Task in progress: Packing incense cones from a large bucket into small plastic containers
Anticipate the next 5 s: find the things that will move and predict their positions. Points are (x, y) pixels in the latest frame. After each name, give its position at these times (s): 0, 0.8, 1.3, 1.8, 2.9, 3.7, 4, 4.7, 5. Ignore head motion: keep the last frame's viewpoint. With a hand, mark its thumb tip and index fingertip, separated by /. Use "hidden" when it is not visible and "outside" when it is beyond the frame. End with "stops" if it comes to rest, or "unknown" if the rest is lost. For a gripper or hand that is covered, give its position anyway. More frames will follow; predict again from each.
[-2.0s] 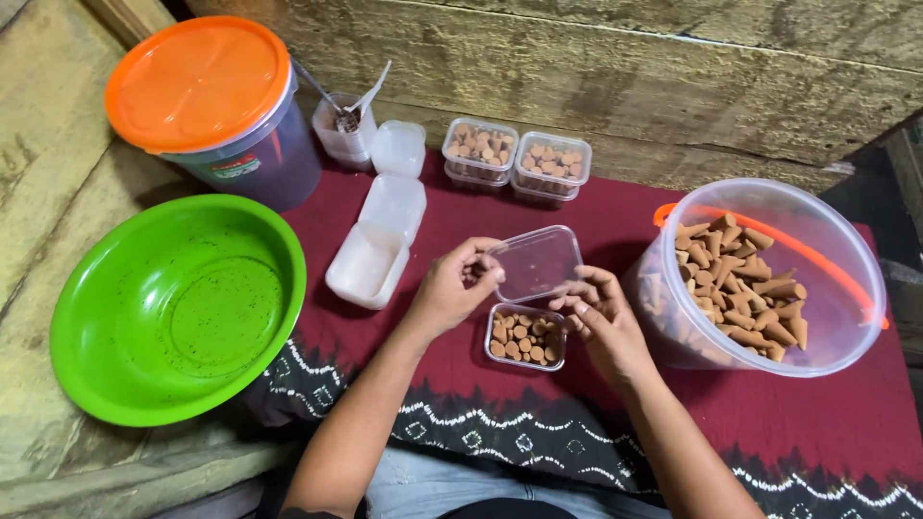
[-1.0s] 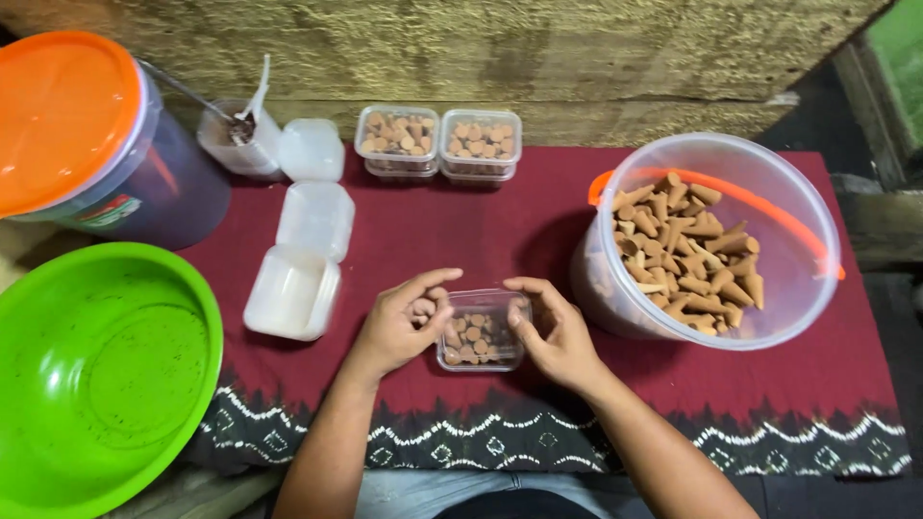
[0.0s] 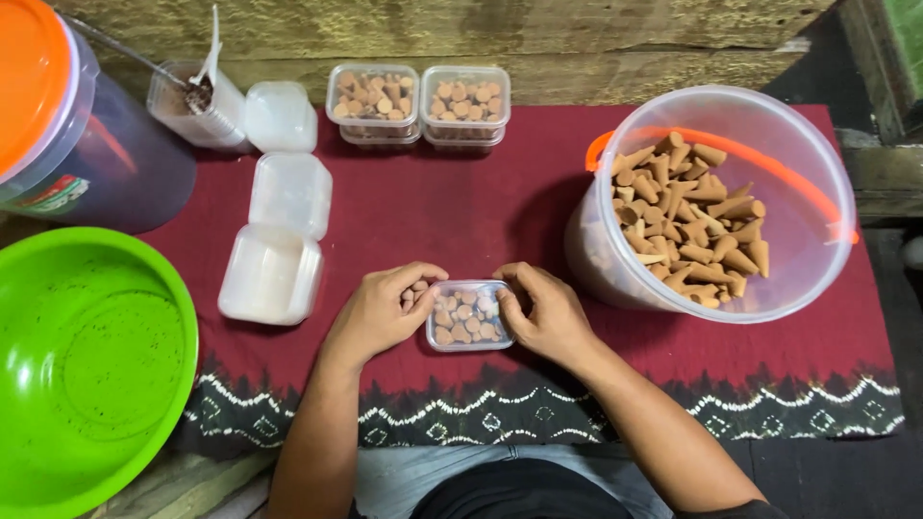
clear plastic lid: (470, 314) (471, 314) (470, 313) (473, 316) (478, 238) (476, 239) (475, 242) (475, 245) (472, 249)
small clear container of incense cones: (470, 317) (472, 318) (472, 317) (474, 320) (479, 243) (478, 247) (477, 248) stops
left hand: (433, 293)/(443, 277) (434, 293)/(442, 287) (446, 352)/(458, 283) (439, 331)/(441, 296) (438, 205)/(455, 209) (437, 211)/(464, 242) (441, 211)/(459, 239) (463, 290)/(448, 201) (462, 289)/(457, 205)
right hand: (499, 290)/(494, 275) (502, 280)/(495, 279) (494, 344)/(475, 274) (501, 319)/(498, 287) (513, 214)/(489, 193) (524, 208)/(486, 207) (519, 210)/(483, 212) (523, 215)/(500, 214) (518, 219)/(500, 219)

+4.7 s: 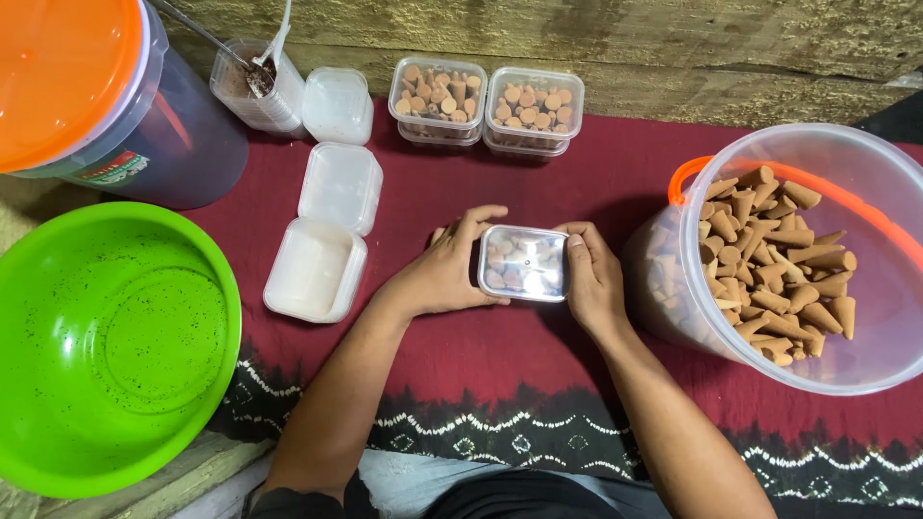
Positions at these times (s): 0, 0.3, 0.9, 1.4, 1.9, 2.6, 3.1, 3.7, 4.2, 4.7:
clear plastic lid: (524, 262) (520, 267) (510, 267) (516, 266) (519, 265) (523, 244) (531, 243) (516, 272) (518, 247) (524, 250)
small clear container of incense cones: (524, 265) (520, 269) (509, 270) (515, 269) (518, 267) (522, 247) (531, 246) (515, 275) (517, 250) (524, 253)
left hand: (507, 309)/(502, 215) (506, 307)/(510, 220) (513, 301)/(524, 225) (496, 261)/(517, 226) (493, 241)/(506, 233) (504, 291)/(519, 193) (507, 274)/(510, 197) (498, 236)/(520, 228) (484, 218)/(506, 212) (527, 280)/(519, 204)
right hand: (578, 236)/(553, 232) (572, 240)/(552, 237) (534, 266)/(527, 226) (543, 263)/(536, 224) (562, 242)/(545, 231) (560, 245)/(547, 216) (581, 237)/(559, 214) (549, 252)/(545, 254) (525, 270)/(533, 216) (523, 276)/(540, 209)

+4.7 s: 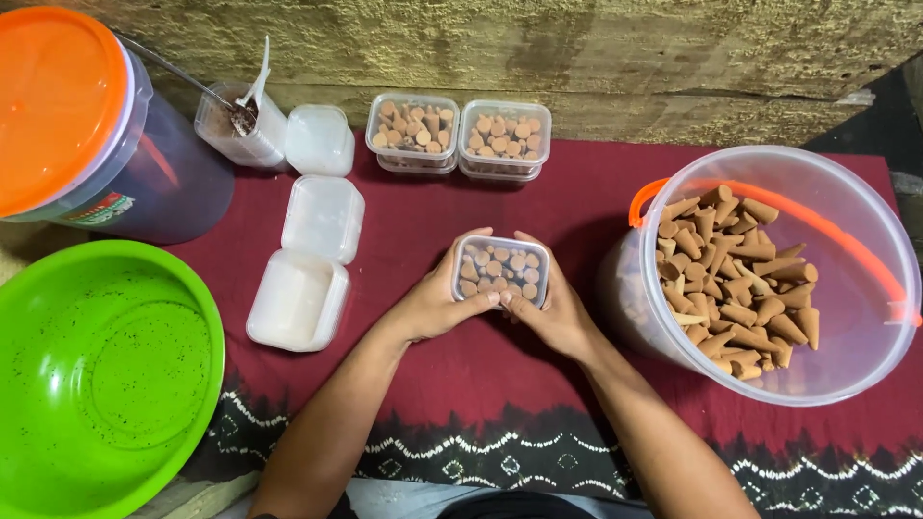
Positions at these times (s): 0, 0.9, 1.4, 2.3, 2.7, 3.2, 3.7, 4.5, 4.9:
clear plastic lid: (500, 271) (501, 293) (499, 291) (483, 264) (438, 219) (385, 130) (394, 209) stops
small clear container of incense cones: (500, 274) (501, 296) (499, 294) (483, 267) (438, 223) (386, 136) (395, 212) stops
left hand: (503, 301)/(494, 228) (470, 258)/(490, 272) (492, 290)/(490, 234) (462, 300)/(464, 212) (436, 248)/(399, 170) (393, 165)/(351, 107) (410, 238)/(376, 193) stops
right hand: (501, 297)/(515, 231) (539, 262)/(512, 269) (535, 263)/(523, 266) (497, 297)/(531, 221) (466, 251)/(499, 173) (432, 164)/(459, 77) (429, 232)/(439, 194) stops

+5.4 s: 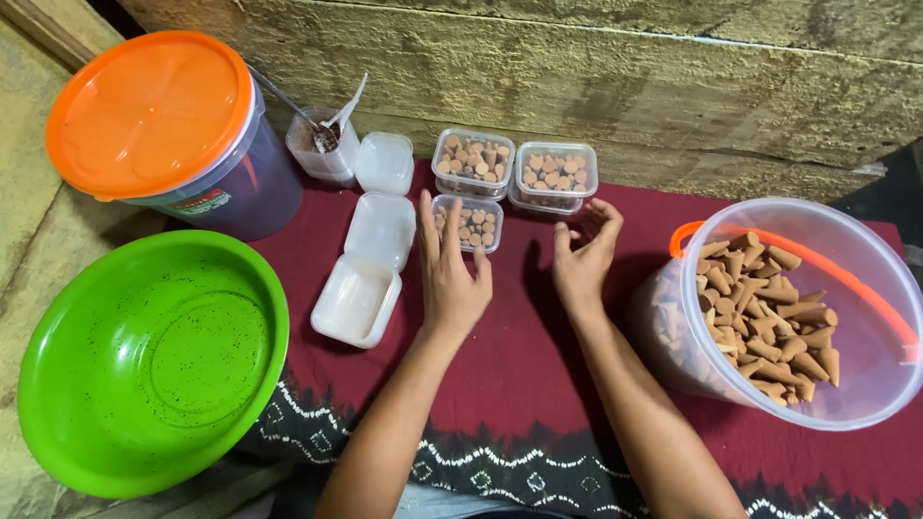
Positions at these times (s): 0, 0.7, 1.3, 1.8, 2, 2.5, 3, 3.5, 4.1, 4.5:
left hand: (476, 250)/(458, 198) (476, 199)/(447, 150) (477, 198)/(448, 152) (478, 198)/(450, 153) (478, 200)/(449, 153) (483, 250)/(451, 199) (468, 404)/(469, 369) (420, 412)/(427, 390) (368, 354)/(317, 324) (381, 371)/(359, 343)
right hand: (561, 225)/(594, 203) (564, 213)/(605, 178) (573, 203)/(593, 181) (559, 206)/(589, 184) (559, 207)/(589, 184) (563, 263)/(601, 215) (669, 461)/(644, 437) (734, 441)/(714, 423) (439, 355)/(420, 339) (619, 417)/(609, 399)

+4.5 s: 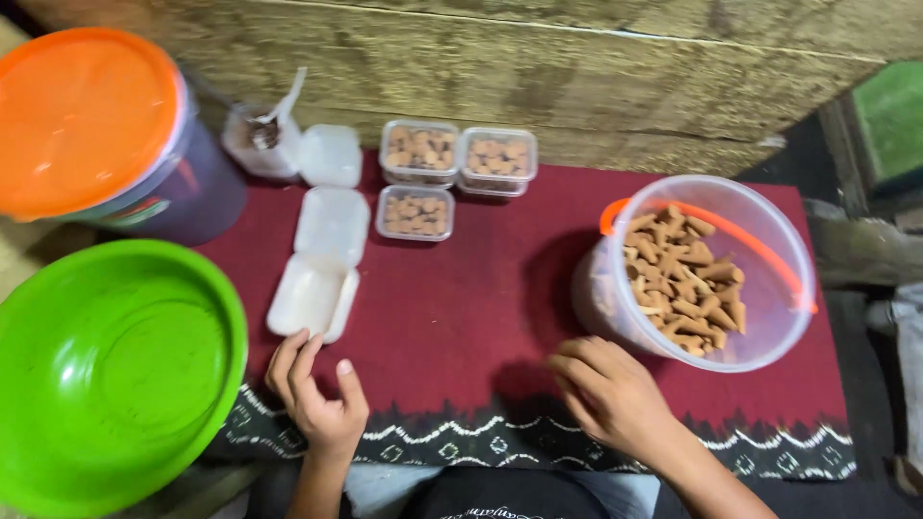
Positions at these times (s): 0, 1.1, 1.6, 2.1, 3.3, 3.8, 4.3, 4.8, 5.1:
clear bucket of incense cones with orange handle: (698, 275) (591, 291) (559, 304) (554, 300) (569, 297) stops
left hand: (339, 363)/(316, 340) (505, 277)/(510, 224) (499, 259)/(517, 239) (474, 258)/(511, 241) (473, 264)/(511, 252) (473, 260)/(505, 253) (476, 264)/(502, 259) stops
right hand: (557, 379)/(548, 364) (696, 288)/(690, 246) (551, 322)/(527, 256) (590, 327)/(573, 302) (554, 351)/(543, 335) (516, 290)/(507, 259) (527, 336)/(497, 317) (551, 281)/(535, 246) (531, 291)/(545, 253)

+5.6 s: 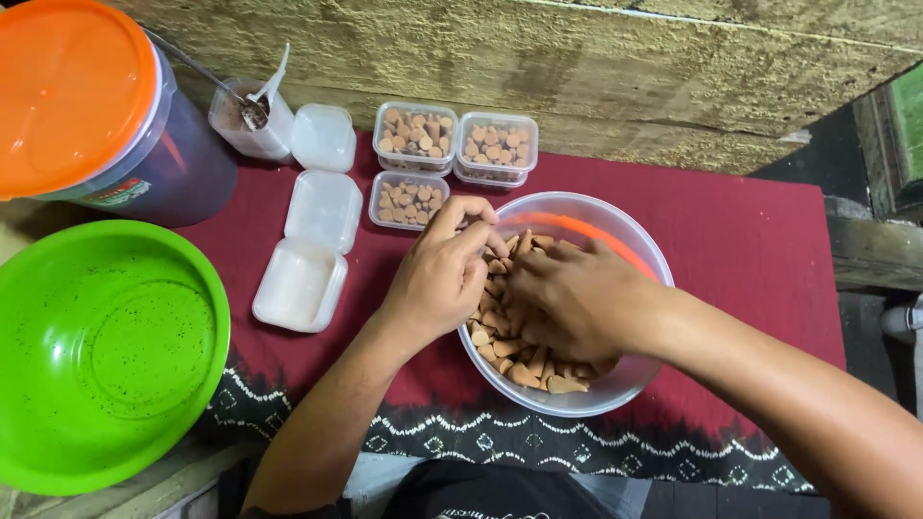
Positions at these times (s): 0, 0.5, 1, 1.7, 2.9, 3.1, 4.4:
left hand: (470, 258)/(496, 257) (473, 259)/(494, 263) (492, 257)/(509, 254) (540, 363)/(536, 321) (591, 312)/(589, 286) (595, 363)/(597, 299) (529, 287)/(537, 293)
right hand: (531, 334)/(521, 287) (555, 307)/(545, 283) (598, 211)/(609, 227) (600, 205)/(599, 223) (600, 206)/(599, 218) (602, 205)/(598, 217) (557, 353)/(544, 317)

